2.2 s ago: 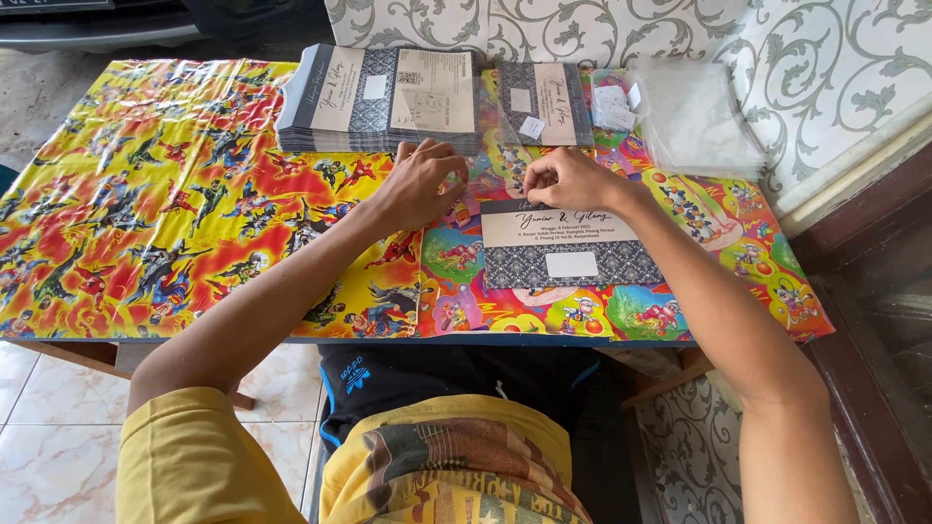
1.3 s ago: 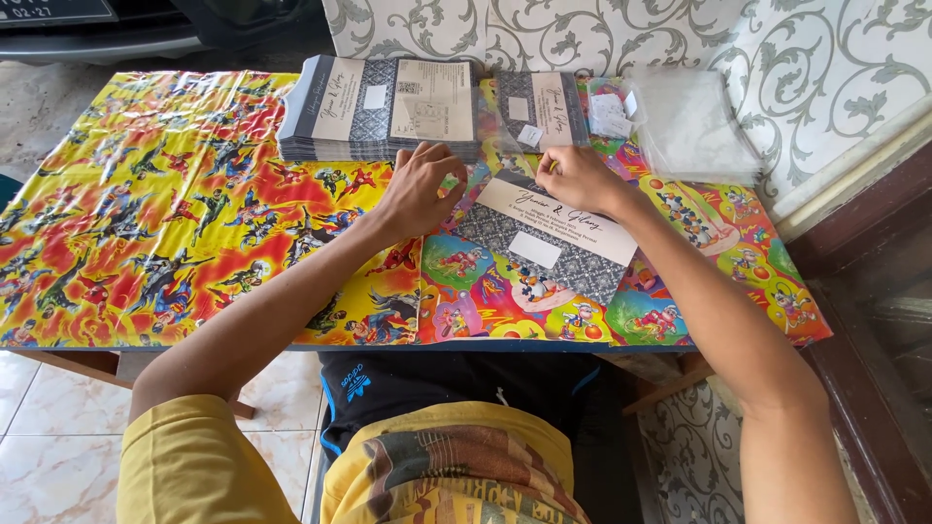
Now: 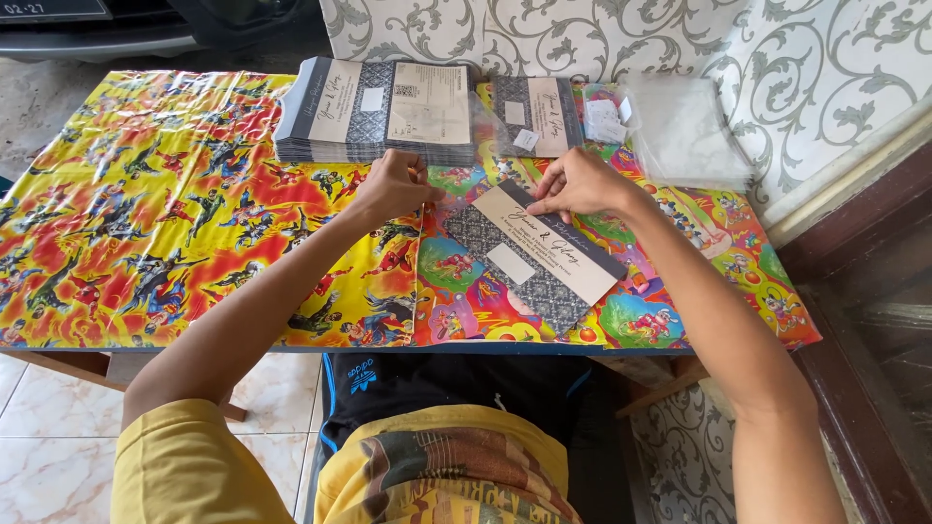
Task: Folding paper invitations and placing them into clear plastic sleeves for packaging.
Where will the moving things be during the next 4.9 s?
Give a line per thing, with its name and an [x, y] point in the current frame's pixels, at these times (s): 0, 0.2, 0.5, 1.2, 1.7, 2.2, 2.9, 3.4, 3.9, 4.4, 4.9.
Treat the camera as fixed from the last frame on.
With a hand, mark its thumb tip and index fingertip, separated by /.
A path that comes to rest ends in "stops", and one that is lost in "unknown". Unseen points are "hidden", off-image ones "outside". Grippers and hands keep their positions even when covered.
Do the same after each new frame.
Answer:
folded navy and cream invitation: [534, 256] [533, 251] [526, 241] [515, 238] [507, 227] [500, 223] [496, 203] [495, 205] [491, 194] [489, 198] [486, 185]
right hand: [531, 213]/[539, 200] [541, 199]/[543, 196] [542, 191]/[543, 193] [545, 205]/[543, 187] [543, 199]/[553, 189] [543, 212]/[543, 195] [538, 193]/[550, 184] [540, 206]/[542, 188] [537, 193]/[540, 182] [537, 193]/[543, 184] [535, 186]/[540, 174]

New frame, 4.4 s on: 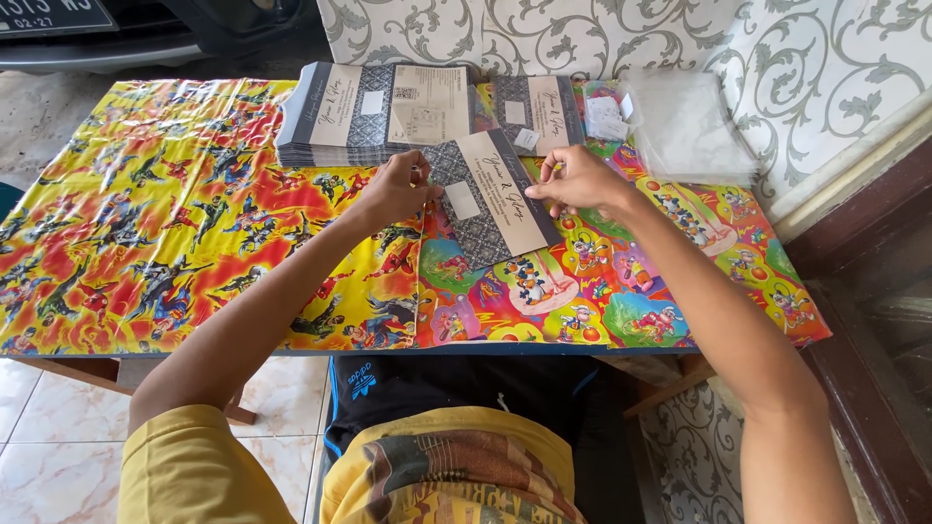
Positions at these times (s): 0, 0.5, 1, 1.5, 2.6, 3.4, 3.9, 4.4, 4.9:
folded navy and cream invitation: [489, 198] [485, 185] [486, 184] [482, 183] [472, 168] [469, 158] [461, 145] stops
left hand: [444, 189]/[430, 182] [441, 190]/[430, 182] [441, 190]/[427, 183] [439, 190]/[427, 183] [443, 190]/[427, 180] [445, 193]/[431, 183] [451, 188]/[434, 184] [453, 216]/[441, 200] [451, 214]/[439, 203]
right hand: [537, 192]/[543, 183] [535, 184]/[540, 173] [541, 198]/[543, 171] [536, 240]/[530, 173] [522, 221]/[531, 193] [496, 213]/[504, 193] [497, 192]/[512, 188] [506, 203]/[525, 160] [510, 200]/[526, 155]

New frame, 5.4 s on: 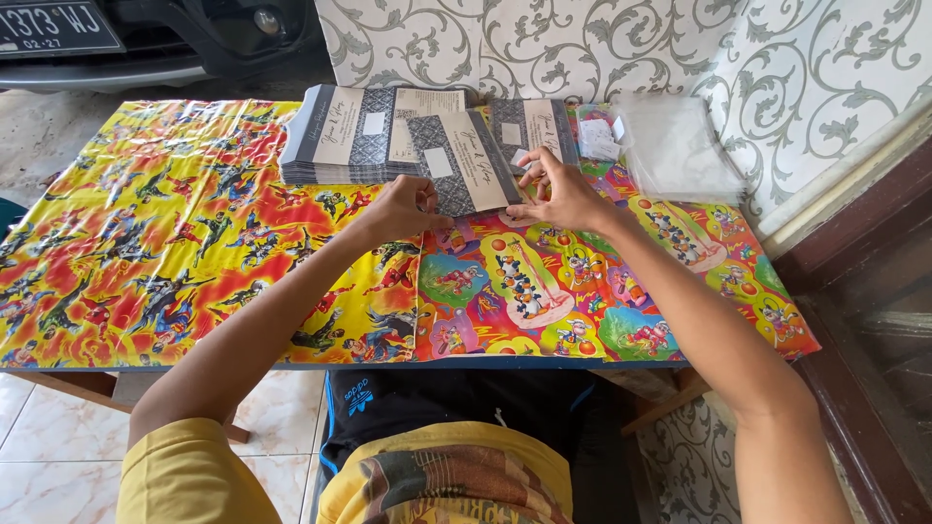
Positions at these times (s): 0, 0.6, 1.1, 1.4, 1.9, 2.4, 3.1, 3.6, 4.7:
left hand: [449, 222]/[435, 215] [449, 223]/[441, 210] [462, 207]/[457, 190] [464, 219]/[470, 204] stops
right hand: [507, 214]/[522, 168] [507, 212]/[521, 170] [510, 209]/[519, 180] [509, 212]/[520, 188] [503, 210]/[516, 175] [549, 165]/[557, 156] [574, 160]/[589, 151] [583, 161]/[590, 153] [571, 158]/[591, 156]

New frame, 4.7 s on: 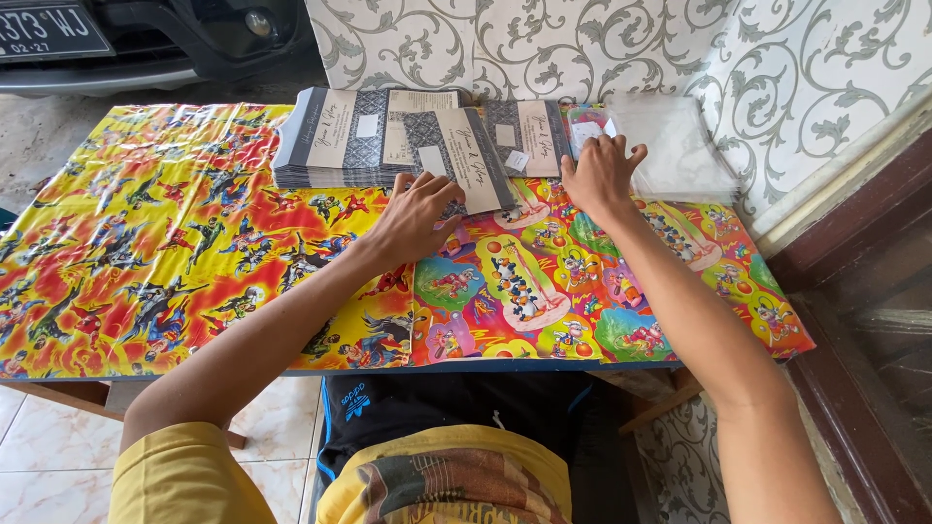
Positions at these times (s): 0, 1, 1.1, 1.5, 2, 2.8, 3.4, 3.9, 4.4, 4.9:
small white paper slip: [587, 134] [586, 134] [586, 134] [587, 133] [587, 132] [579, 125] [510, 150] [507, 157] stops
right hand: [566, 158]/[586, 156] [565, 158]/[587, 158] [565, 158]/[588, 157] [565, 152]/[588, 155] [581, 139]/[600, 140] [595, 111]/[587, 104] [526, 164]/[524, 168] [513, 168]/[515, 171] [519, 171]/[519, 175] [513, 178]/[515, 182]

